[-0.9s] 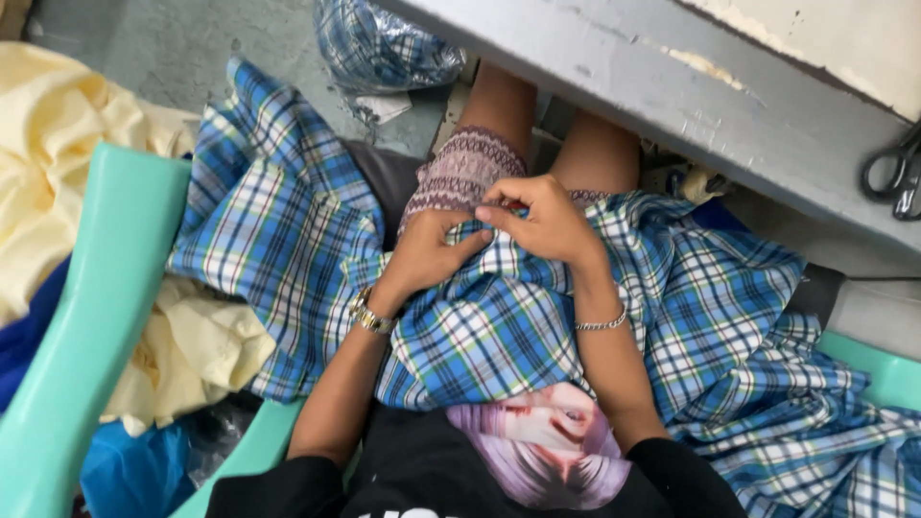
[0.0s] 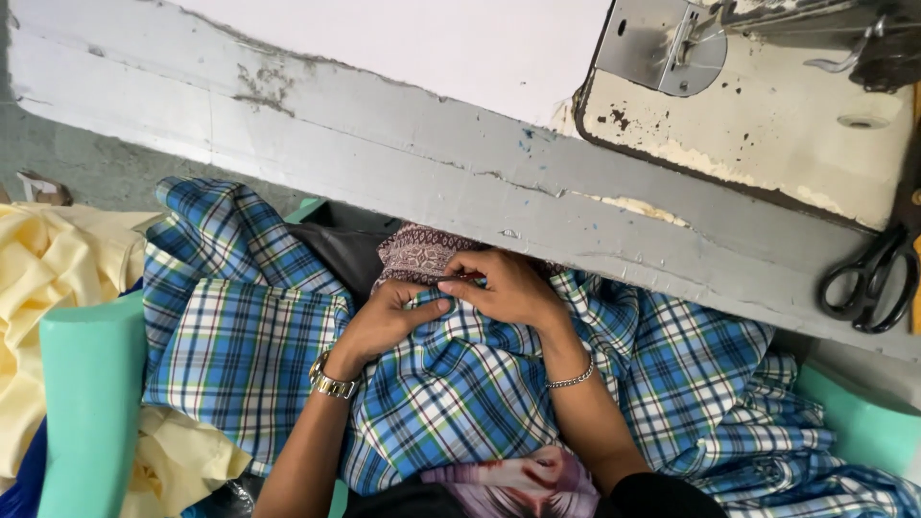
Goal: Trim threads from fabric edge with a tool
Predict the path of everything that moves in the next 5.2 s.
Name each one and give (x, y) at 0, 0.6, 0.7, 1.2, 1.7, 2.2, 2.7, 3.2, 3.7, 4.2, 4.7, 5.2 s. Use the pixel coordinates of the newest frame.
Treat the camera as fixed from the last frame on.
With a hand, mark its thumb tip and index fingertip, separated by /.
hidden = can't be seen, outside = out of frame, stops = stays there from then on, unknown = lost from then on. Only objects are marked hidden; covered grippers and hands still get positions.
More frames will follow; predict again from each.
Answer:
blue plaid garment: (453, 371) (449, 395) (437, 431) outside outside outside outside outside outside outside outside outside
red thread snips: (463, 279) (477, 314) (481, 349) outside outside outside outside outside outside outside (503, 506) (501, 513)
left hand: (442, 305)/(427, 327) (440, 314)/(438, 322) (437, 348)/(424, 358) outside outside outside outside outside outside outside outside outside
right hand: (442, 286)/(441, 279) (450, 315)/(460, 319) (446, 352)/(459, 352) outside outside outside outside outside/(482, 502) outside/(488, 498) outside/(486, 496) outside/(489, 483) outside/(485, 490)

